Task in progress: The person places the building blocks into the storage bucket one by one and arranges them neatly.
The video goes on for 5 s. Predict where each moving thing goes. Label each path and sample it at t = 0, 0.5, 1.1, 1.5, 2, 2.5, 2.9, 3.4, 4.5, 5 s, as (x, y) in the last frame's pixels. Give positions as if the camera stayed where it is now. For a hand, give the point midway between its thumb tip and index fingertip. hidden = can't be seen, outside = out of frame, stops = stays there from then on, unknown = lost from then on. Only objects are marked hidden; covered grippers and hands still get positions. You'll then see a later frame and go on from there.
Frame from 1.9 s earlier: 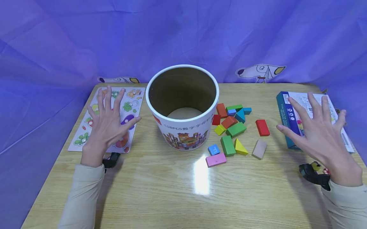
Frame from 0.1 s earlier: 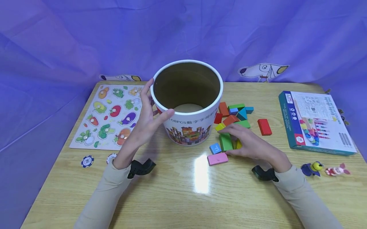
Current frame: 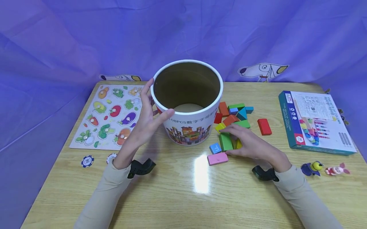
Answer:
thick green rectangular block: (227, 142) (228, 140) (224, 85) (192, 81) (184, 108) stops
pink rectangular block: (217, 158) (217, 158) (217, 158) (217, 158) (217, 158) (217, 158) (217, 158) (217, 162) (226, 102) (201, 83)
right hand: (221, 143) (226, 140) (223, 89) (189, 83) (188, 83) (218, 119) (219, 157) (212, 163) (221, 106) (196, 85)

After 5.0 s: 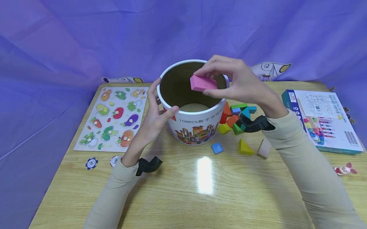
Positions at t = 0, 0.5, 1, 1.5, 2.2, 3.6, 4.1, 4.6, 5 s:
pink rectangular block: (204, 83) (200, 96) hidden hidden hidden hidden hidden hidden hidden
blue square number block: (217, 148) (217, 148) (217, 148) (217, 148) (216, 154) (197, 82) (197, 108) stops
right hand: (199, 85) (197, 85) (231, 116) (221, 150) (211, 157) (193, 84) (194, 86) (245, 93) (242, 124)

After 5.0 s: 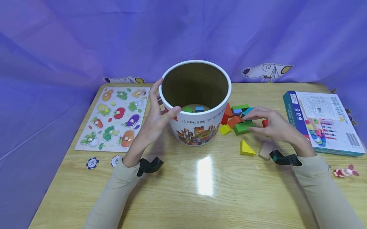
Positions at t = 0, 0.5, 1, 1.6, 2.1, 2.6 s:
thick green rectangular block: (244, 128) (244, 128) (245, 132) (260, 96) (208, 84) (203, 90)
right hand: (244, 125) (242, 129) (239, 133) (255, 99) (203, 85) (200, 85)

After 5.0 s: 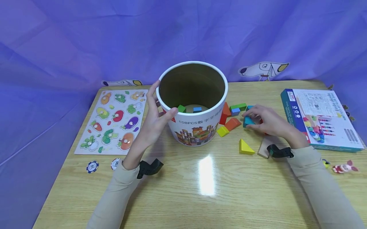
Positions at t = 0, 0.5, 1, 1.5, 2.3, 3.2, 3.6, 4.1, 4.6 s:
teal triangular block: (249, 121) (248, 122) (255, 104) (213, 77) (201, 99) (203, 110) stops
small teal block: (251, 107) (251, 107) (251, 107) (251, 107) (251, 107) (251, 108) (253, 108) (248, 75) (204, 85)
right hand: (243, 121) (243, 122) (250, 105) (213, 81) (204, 84) (248, 106) (249, 106) (244, 76) (200, 86)

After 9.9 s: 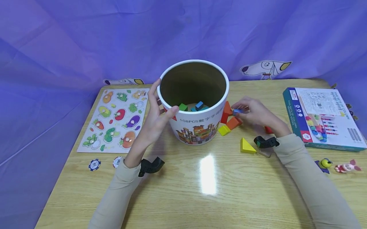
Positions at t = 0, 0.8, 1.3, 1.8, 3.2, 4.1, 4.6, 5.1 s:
small light blue block: (237, 111) (248, 94) (220, 74) (202, 81) hidden hidden hidden hidden
orange wooden block: (233, 123) (233, 123) (233, 123) (233, 123) (234, 124) (241, 113) (246, 77) (201, 86)
right hand: (234, 112) (244, 94) (217, 75) (198, 82) (235, 118) (241, 113) (248, 80) (202, 86)

